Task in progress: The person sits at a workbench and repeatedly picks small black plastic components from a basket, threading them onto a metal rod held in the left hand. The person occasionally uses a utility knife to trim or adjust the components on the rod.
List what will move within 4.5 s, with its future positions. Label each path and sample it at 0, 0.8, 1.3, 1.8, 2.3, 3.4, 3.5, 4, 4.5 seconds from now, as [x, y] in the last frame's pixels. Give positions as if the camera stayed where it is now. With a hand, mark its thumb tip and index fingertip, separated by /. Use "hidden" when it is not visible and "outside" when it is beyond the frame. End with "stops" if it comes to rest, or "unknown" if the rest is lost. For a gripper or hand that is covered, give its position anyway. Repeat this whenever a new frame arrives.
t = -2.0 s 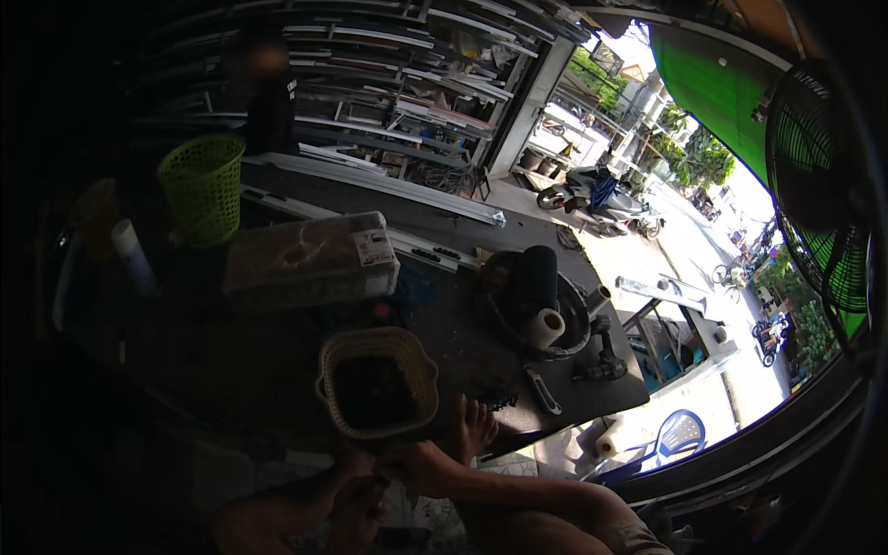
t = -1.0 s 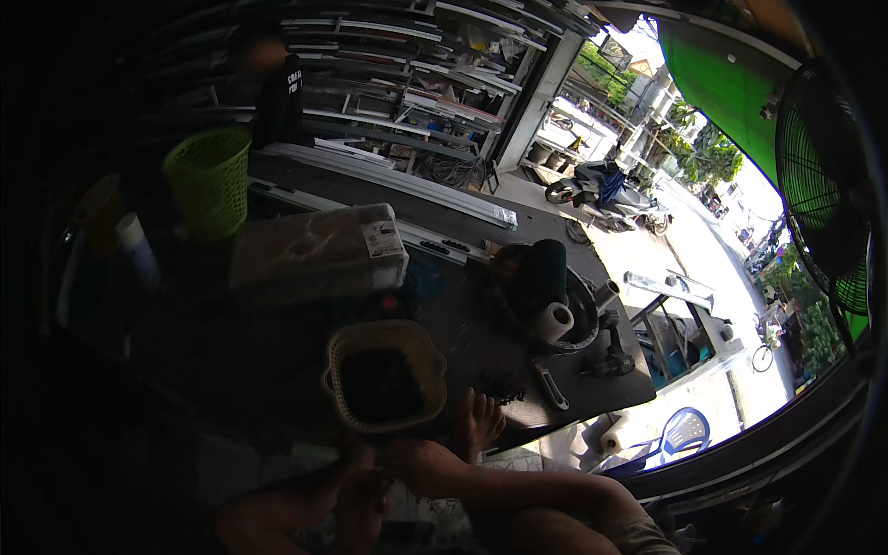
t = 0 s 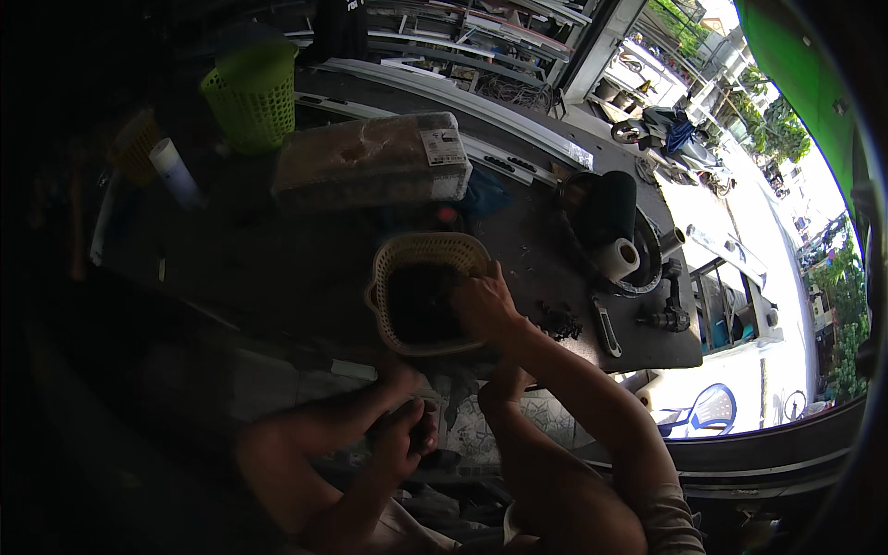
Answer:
small black plastic component: hidden [460, 310] [420, 394] [422, 401] [423, 403] [426, 408] [426, 408] [428, 411] hidden
left hand: [416, 402]/[428, 409] [425, 411]/[429, 392] [410, 407]/[415, 393] [409, 414]/[410, 399] [416, 416]/[416, 397] [431, 416]/[427, 414] [432, 416]/[427, 415] [434, 418]/[429, 419] [408, 402]/[423, 402]
right hand: [458, 307]/[456, 298] [454, 311]/[455, 301] [430, 385]/[426, 375] [436, 390]/[433, 379] [432, 402]/[427, 390] [436, 406]/[430, 399] [436, 407]/[430, 399] [437, 407]/[428, 399] [441, 346]/[438, 330]

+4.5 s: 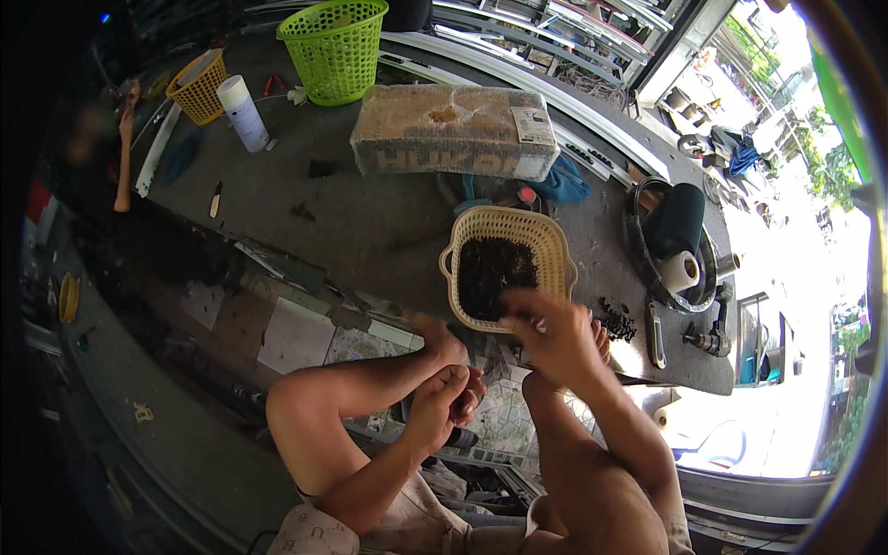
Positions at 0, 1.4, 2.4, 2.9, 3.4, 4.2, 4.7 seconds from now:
handful of small black plastic pieces: hidden hidden [453, 356] [458, 396] [454, 406] hidden hidden
left hand: [460, 376]/[475, 379] [453, 375]/[480, 377] [438, 313]/[471, 308] [456, 367]/[477, 353] [465, 370]/[487, 368] [481, 388]/[480, 384] [485, 391]/[481, 388]
right hand: [510, 325]/[510, 308] [498, 370]/[501, 358] [536, 337]/[541, 329] [511, 360]/[514, 350] [503, 366]/[502, 355] [497, 376]/[492, 368] [494, 384]/[492, 374]

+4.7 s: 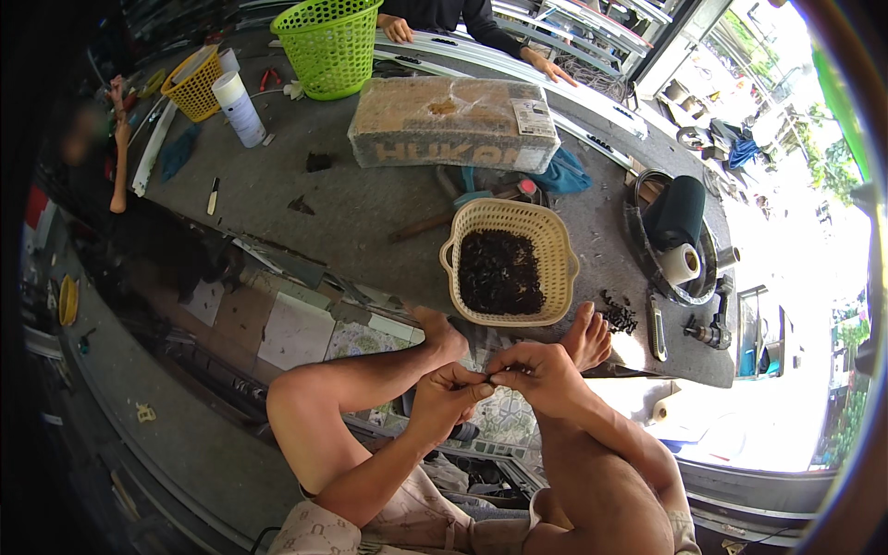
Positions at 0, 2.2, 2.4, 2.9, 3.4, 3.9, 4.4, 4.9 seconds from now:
small black plastic component: [488, 380] hidden hidden [480, 357] [481, 366] [473, 364] hidden hidden
left hand: [487, 385]/[483, 382] [475, 364]/[478, 366] [477, 366]/[481, 365] [473, 365]/[477, 356] [476, 372]/[476, 371] [466, 371]/[468, 363] [451, 357]/[461, 358] [450, 359]/[464, 359]
right hand: [496, 378]/[494, 367] [493, 346]/[494, 336] [491, 352]/[490, 341] [489, 354]/[485, 346] [485, 364]/[483, 358] [484, 358]/[480, 345] [527, 275]/[525, 266] [516, 293]/[520, 286]

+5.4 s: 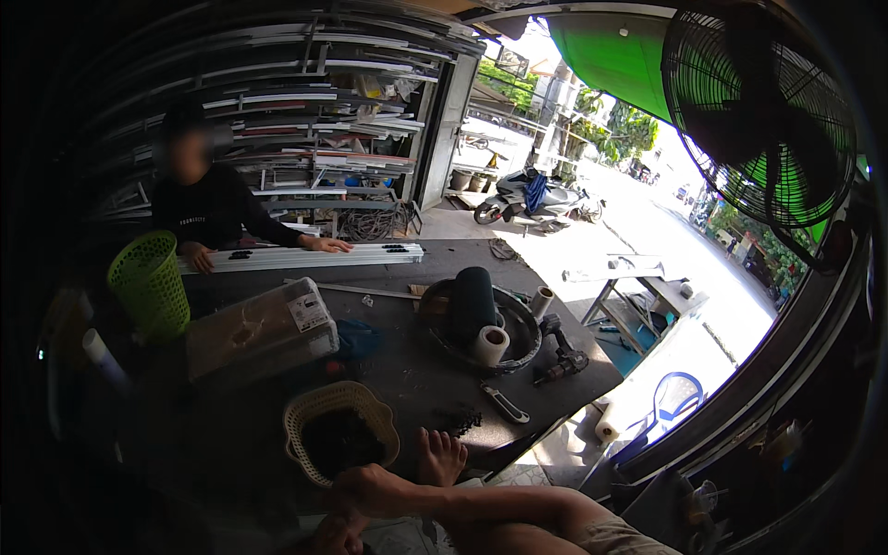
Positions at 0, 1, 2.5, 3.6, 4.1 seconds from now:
left hand: [344, 519]/[345, 513] [358, 533]/[355, 523] [355, 522]/[366, 519] [359, 523]/[361, 514] [356, 523]/[355, 517]
right hand: [344, 494]/[339, 490] [345, 510]/[335, 504] [368, 441]/[367, 436] [354, 457]/[354, 447] [358, 509]/[353, 503]

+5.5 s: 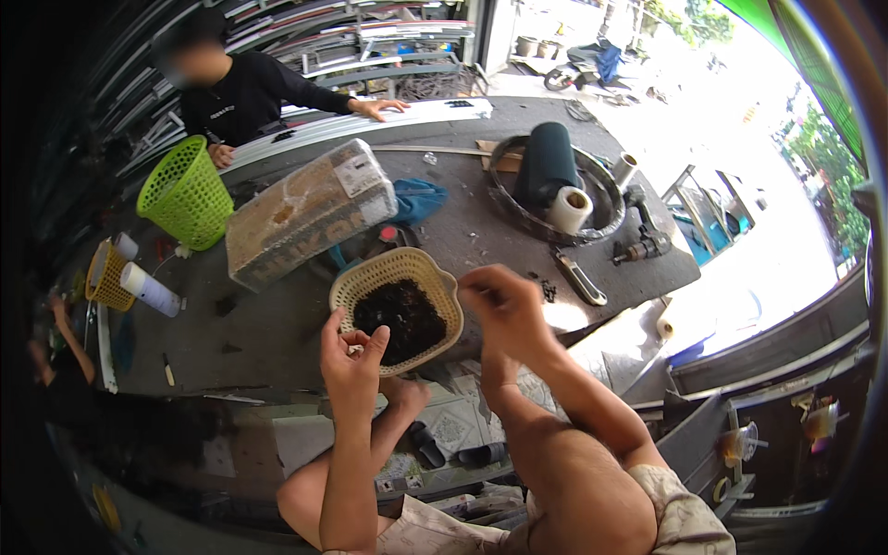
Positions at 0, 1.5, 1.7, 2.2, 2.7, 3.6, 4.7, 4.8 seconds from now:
left hand: [377, 339]/[364, 325] [436, 426]/[450, 423] [432, 425]/[447, 422] [407, 421]/[425, 422] [370, 413]/[396, 418] [380, 381]/[400, 375] [407, 409]/[410, 394] [408, 409]/[410, 395]
right hand: [466, 296]/[465, 286] [423, 344]/[420, 328] [423, 336]/[419, 326] [426, 316]/[419, 303] [424, 311]/[418, 299] [424, 407]/[404, 399] [417, 388]/[414, 381] [417, 389]/[413, 382]

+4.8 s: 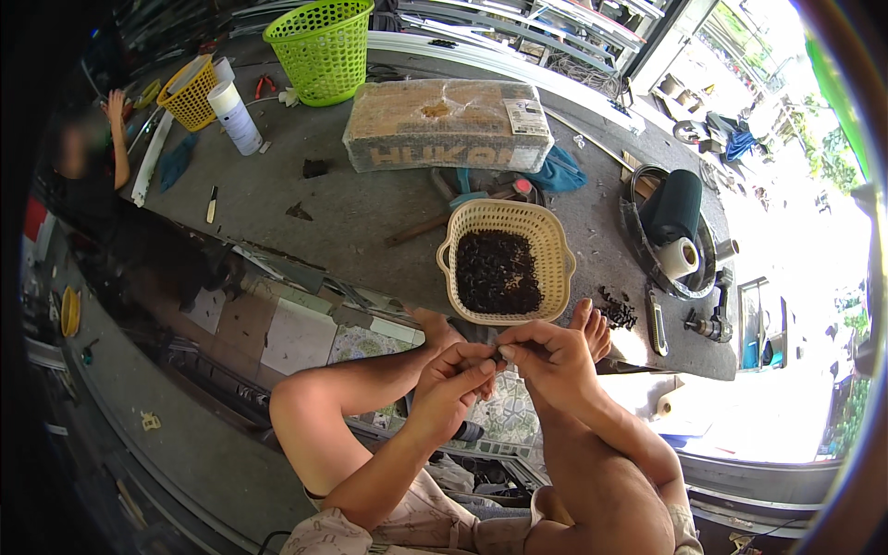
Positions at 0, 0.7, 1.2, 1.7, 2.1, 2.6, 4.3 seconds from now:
left hand: [481, 364]/[489, 351] [490, 372]/[489, 363] [482, 360]/[490, 340] [455, 344]/[481, 327] [451, 338]/[490, 336] [464, 349]/[485, 347] [472, 363]/[469, 360]
right hand: [506, 350]/[504, 340] [505, 363]/[503, 352] [510, 353]/[506, 343] [488, 378]/[485, 363] [503, 354]/[497, 342] [503, 349]/[502, 338] [499, 364]/[493, 350]

